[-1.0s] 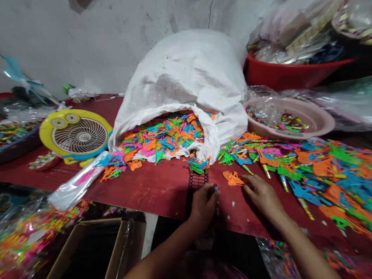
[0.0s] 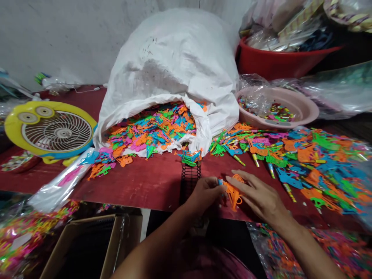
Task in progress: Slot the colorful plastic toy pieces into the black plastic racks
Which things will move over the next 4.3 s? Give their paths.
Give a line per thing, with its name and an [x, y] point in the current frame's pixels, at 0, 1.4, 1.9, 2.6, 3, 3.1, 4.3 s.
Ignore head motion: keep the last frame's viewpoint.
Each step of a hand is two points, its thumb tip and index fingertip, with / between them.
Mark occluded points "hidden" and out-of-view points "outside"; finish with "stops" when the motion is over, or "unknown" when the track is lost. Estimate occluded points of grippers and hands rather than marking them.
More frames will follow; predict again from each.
orange plastic toy piece: [232, 191] [236, 188] [235, 189] [217, 178] [221, 173] [217, 166] [198, 161]
left hand: [230, 187]/[226, 194] [222, 187]/[221, 188] [220, 191]/[219, 190] [215, 188]/[211, 193] [201, 183]/[204, 177] [198, 185]/[200, 181] [198, 188]/[200, 181]
right hand: [243, 190]/[229, 179] [232, 196]/[236, 208] [231, 197]/[237, 210] [219, 187]/[215, 178] [213, 176]/[212, 172] [210, 171]/[210, 169] [196, 168]/[200, 173]

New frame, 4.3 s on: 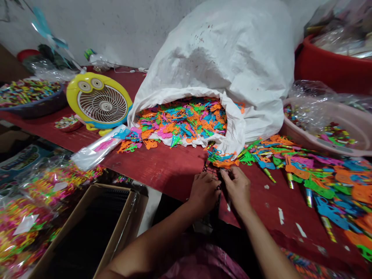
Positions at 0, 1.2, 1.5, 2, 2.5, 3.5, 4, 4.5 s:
black plastic grid rack: [212, 183] [209, 188] [209, 188] [209, 188] [214, 191] [217, 181] [224, 196] [230, 204]
orange plastic toy piece: [225, 164] [227, 164] [228, 163] [226, 162] [231, 159] [222, 161] [225, 162] [232, 167]
blue and orange toy piece: hidden hidden hidden hidden hidden [266, 165] [266, 167] [261, 172]
left hand: [219, 191]/[222, 184] [220, 191]/[220, 187] [220, 191]/[220, 186] [220, 191]/[221, 184] [231, 169]/[229, 158] [206, 183]/[209, 178] [215, 189]/[213, 188] [216, 177]/[214, 170]
right hand: [222, 170]/[225, 176] [224, 171]/[224, 174] [223, 171]/[225, 175] [221, 170]/[226, 176] [223, 170]/[225, 175] [270, 173]/[270, 172] [265, 179]/[267, 177] unknown

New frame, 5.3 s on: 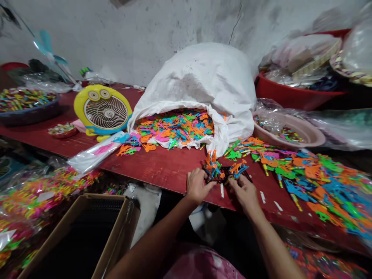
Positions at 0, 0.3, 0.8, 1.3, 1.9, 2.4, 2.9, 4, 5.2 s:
black plastic grid rack: [226, 175] [231, 174] [239, 175] [239, 176] [240, 177] [240, 177] [238, 176] [236, 177] [234, 178]
blue and orange toy piece: [237, 169] [235, 168] [236, 169] [235, 169] [236, 170] [236, 170] [231, 169] [223, 166] [220, 167]
left hand: [215, 183]/[207, 179] [219, 180]/[209, 162] [227, 175]/[224, 166] [228, 174]/[227, 165] [226, 169]/[227, 163] [225, 165]/[225, 166] [227, 165]/[225, 161] [214, 178]/[210, 164] [209, 184]/[210, 178]
right hand: [230, 178]/[231, 181] [229, 177]/[231, 186] [230, 179]/[232, 186] [230, 179]/[232, 187] [231, 179]/[233, 186] [231, 179]/[233, 187] [228, 180]/[227, 184] [221, 177]/[218, 177] [216, 178]/[215, 179]

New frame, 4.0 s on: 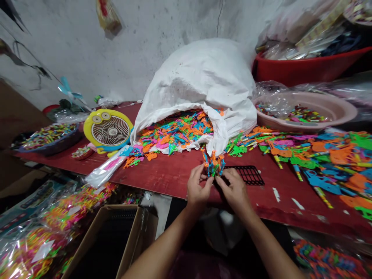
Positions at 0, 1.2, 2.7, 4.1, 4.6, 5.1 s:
black plastic grid rack: [235, 175] [235, 176] [237, 177] [232, 192] stops
blue and orange toy piece: [220, 165] [219, 166] [213, 165] [205, 170] stops
left hand: [211, 179]/[205, 164] [210, 186]/[209, 179] [206, 180]/[208, 177] [201, 181]/[202, 178] [200, 181]/[201, 176] [199, 182]/[200, 185]
right hand: [219, 177]/[216, 177] [216, 178]/[216, 180] [217, 184]/[213, 184] [205, 187]/[205, 188] stops

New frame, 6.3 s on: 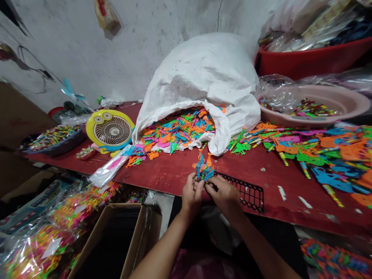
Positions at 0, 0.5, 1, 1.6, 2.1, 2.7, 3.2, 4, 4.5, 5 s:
black plastic grid rack: [234, 191] [235, 191] [234, 189] [235, 187] [237, 185] [238, 185] [236, 181] [238, 184] [230, 186] [212, 191]
left hand: [202, 181]/[198, 174] [204, 185]/[202, 177] [204, 185]/[201, 176] [206, 185]/[202, 181] [207, 186]/[204, 183] [206, 185]/[207, 183] [208, 186]/[210, 182] [211, 186]/[213, 181] [208, 186]/[205, 177] [204, 177]/[197, 166]
right hand: [207, 183]/[205, 185] [208, 184]/[206, 184] [206, 186]/[207, 179] [205, 180]/[208, 179] [205, 182]/[210, 185] [206, 179]/[211, 183] [209, 183]/[212, 185] [210, 184]/[213, 190] [220, 182]/[215, 177] [221, 195]/[221, 198]

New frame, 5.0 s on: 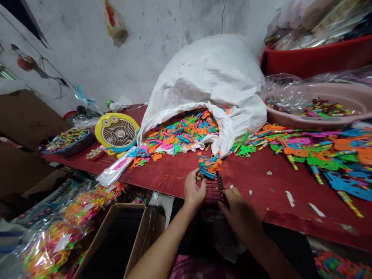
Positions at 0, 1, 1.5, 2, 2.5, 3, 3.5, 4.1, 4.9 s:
black plastic grid rack: [214, 194] [212, 189] [211, 191] [210, 193] [208, 194] [205, 198] [211, 201] [238, 197] [235, 188]
left hand: [206, 179]/[199, 168] [210, 169]/[209, 168] [209, 171]/[204, 167] [206, 171]/[202, 167] [207, 172]/[202, 167] [206, 173]/[202, 166] [201, 174]/[204, 169] [211, 179]/[217, 177] [221, 167]/[224, 163]
right hand: [224, 199]/[224, 202] [221, 178]/[220, 173] [221, 179]/[220, 175] [220, 180]/[222, 170] [214, 181]/[215, 176] [210, 168]/[212, 166] [208, 166]/[211, 167] [221, 178]/[225, 167] [216, 174]/[216, 166]

